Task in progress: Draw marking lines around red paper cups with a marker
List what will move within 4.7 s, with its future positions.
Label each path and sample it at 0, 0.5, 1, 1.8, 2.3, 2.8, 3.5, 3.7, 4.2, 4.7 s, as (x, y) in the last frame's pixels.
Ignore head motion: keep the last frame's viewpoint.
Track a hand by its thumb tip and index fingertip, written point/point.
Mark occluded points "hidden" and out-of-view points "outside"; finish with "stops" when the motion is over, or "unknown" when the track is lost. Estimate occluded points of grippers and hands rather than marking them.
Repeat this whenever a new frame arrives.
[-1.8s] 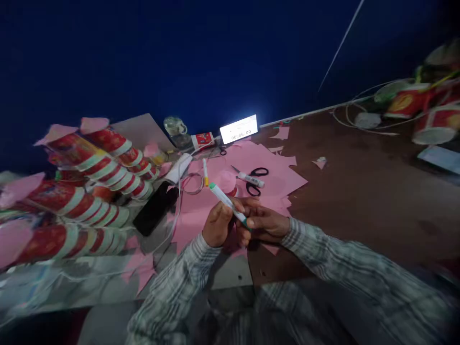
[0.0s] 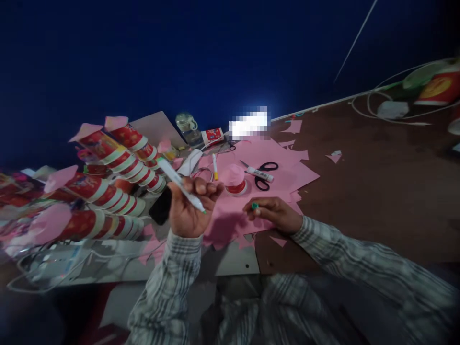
white marker with green end: (181, 185) (223, 201) (241, 204) (301, 158) (297, 160) (266, 165) (279, 161) (277, 163) (280, 168) (284, 166)
green marker cap: (254, 206) (258, 190) (272, 211) (263, 211) (258, 211) (258, 206) (255, 202) (254, 201) (250, 199) (249, 199)
white glue tube: (259, 174) (259, 174) (259, 174) (259, 174) (259, 174) (255, 172) (267, 163) (266, 167) (265, 169) (267, 172)
left hand: (169, 173)/(192, 193) (219, 188)/(231, 203) (243, 195)/(251, 206) (291, 231)/(286, 217) (262, 213)/(260, 210) (261, 210)/(259, 206) (258, 205)/(257, 197) (255, 204)/(258, 197) (251, 199)/(251, 189) (250, 201)/(252, 192)
right hand: (250, 211)/(244, 215) (258, 189)/(253, 183) (263, 186)/(253, 186) (312, 151)/(299, 149) (291, 161)/(291, 156) (264, 179)/(259, 166) (272, 171)/(272, 159) (270, 172)/(271, 161) (276, 170)/(274, 163) (275, 171)/(278, 163)

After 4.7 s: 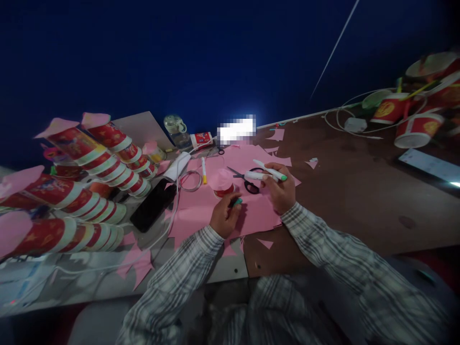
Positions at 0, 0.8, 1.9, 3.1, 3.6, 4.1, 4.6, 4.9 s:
white marker with green end: (271, 171) (260, 170) (259, 168) (262, 167) (246, 171) (244, 174) (260, 189) (252, 191)
left hand: (240, 204)/(241, 196) (241, 207)/(249, 206) (241, 202)/(243, 202) (232, 193)/(221, 176) (217, 182)/(219, 177) (213, 183)/(225, 178) (218, 184)/(225, 181) (221, 184)/(225, 182)
right hand: (263, 175)/(265, 168) (257, 178)/(254, 168) (255, 178)/(251, 170) (257, 178)/(255, 164) (238, 192)/(238, 169) (238, 195)/(235, 176) (256, 194)/(249, 187) (248, 199)/(240, 190)

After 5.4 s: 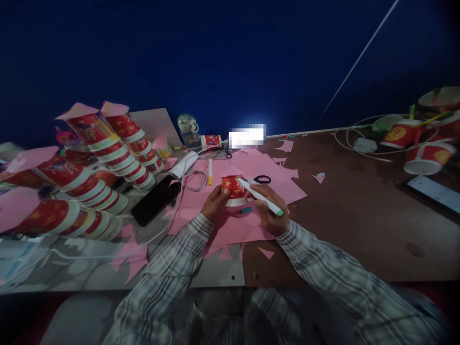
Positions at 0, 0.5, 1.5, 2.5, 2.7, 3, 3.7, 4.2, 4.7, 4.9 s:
left hand: (230, 188)/(234, 185) (231, 191)/(233, 185) (233, 191)/(236, 186) (230, 188)/(236, 186) (229, 187)/(236, 185) (229, 187)/(236, 185) (225, 187)/(233, 182) (225, 185)/(238, 182) (236, 196)/(235, 184) (236, 196)/(235, 185)
right hand: (257, 200)/(249, 188) (254, 201)/(248, 193) (256, 195)/(250, 189) (260, 190)/(254, 185) (260, 193)/(253, 188) stops

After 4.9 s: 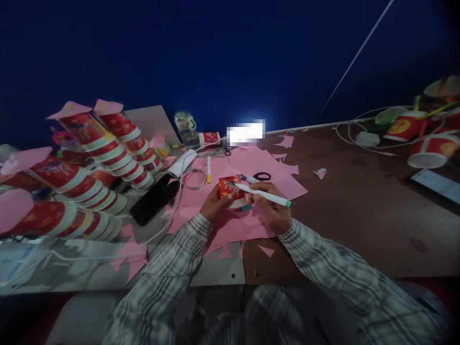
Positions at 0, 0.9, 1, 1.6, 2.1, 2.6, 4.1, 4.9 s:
white marker with green end: (264, 194) (272, 185) (267, 186) (262, 191) (264, 185) stops
left hand: (234, 194)/(234, 182) (231, 192)/(232, 182) (231, 191)/(232, 182) (227, 188)/(230, 181) stops
right hand: (256, 192)/(251, 187) (267, 180)/(259, 185) (264, 181)/(258, 186) (258, 186)/(255, 191) (260, 177)/(256, 185) (258, 178)/(255, 186) (261, 182)/(259, 183) (255, 185)/(253, 189)

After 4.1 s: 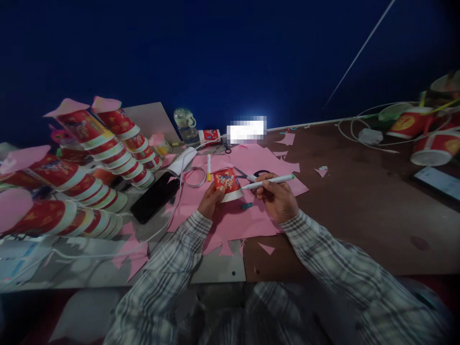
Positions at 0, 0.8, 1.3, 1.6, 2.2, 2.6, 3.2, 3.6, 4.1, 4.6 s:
white marker with green end: (268, 182) (266, 185) (269, 186) (267, 189) (271, 176) (270, 175) (273, 183) (267, 187) (261, 193) (268, 202)
red paper cup with pink top: (227, 184) (227, 184) (228, 185) (228, 185) (228, 185) (231, 187) (232, 189) (238, 196) (237, 197) (234, 191)
left hand: (226, 186)/(228, 178) (226, 186)/(229, 178) (228, 187)/(229, 179) (229, 188)/(229, 179) (227, 186)/(228, 179) (229, 188)/(228, 179) (229, 189)/(231, 180) (235, 195)/(238, 184) (235, 195)/(237, 185) (231, 191)/(234, 180)
right hand: (262, 180)/(260, 181) (256, 184)/(254, 187) (253, 188)/(253, 190) (249, 192)/(249, 194) (269, 169)/(267, 178) (267, 175)/(263, 173) (266, 181)/(259, 173) (254, 194)/(257, 171) (252, 195)/(249, 175) (255, 202)/(248, 191)

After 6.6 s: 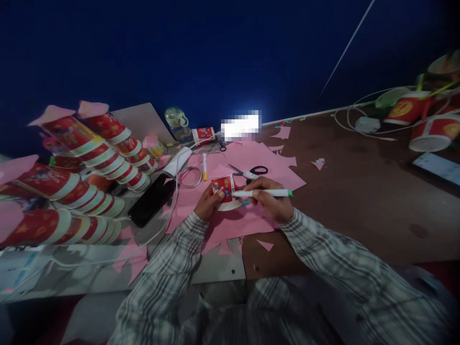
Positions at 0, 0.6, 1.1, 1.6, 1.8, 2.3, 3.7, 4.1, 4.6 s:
white marker with green end: (263, 194) (265, 186) (265, 186) (265, 175) (262, 176) (262, 180) (258, 184) (272, 171) (262, 174)
left hand: (226, 192)/(229, 183) (225, 190)/(230, 183) (223, 190)/(230, 183) (218, 188)/(224, 181) (219, 188)/(224, 180) (217, 181)/(225, 178) (223, 186)/(228, 180) (220, 183)/(225, 180) (220, 183)/(226, 179)
right hand: (250, 189)/(245, 190) (255, 184)/(250, 184) (253, 188)/(248, 192) (265, 170)/(260, 173) (261, 178)/(259, 176) (257, 182)/(254, 176) (252, 188)/(247, 184) (265, 172)/(262, 171) (258, 169)/(254, 176)

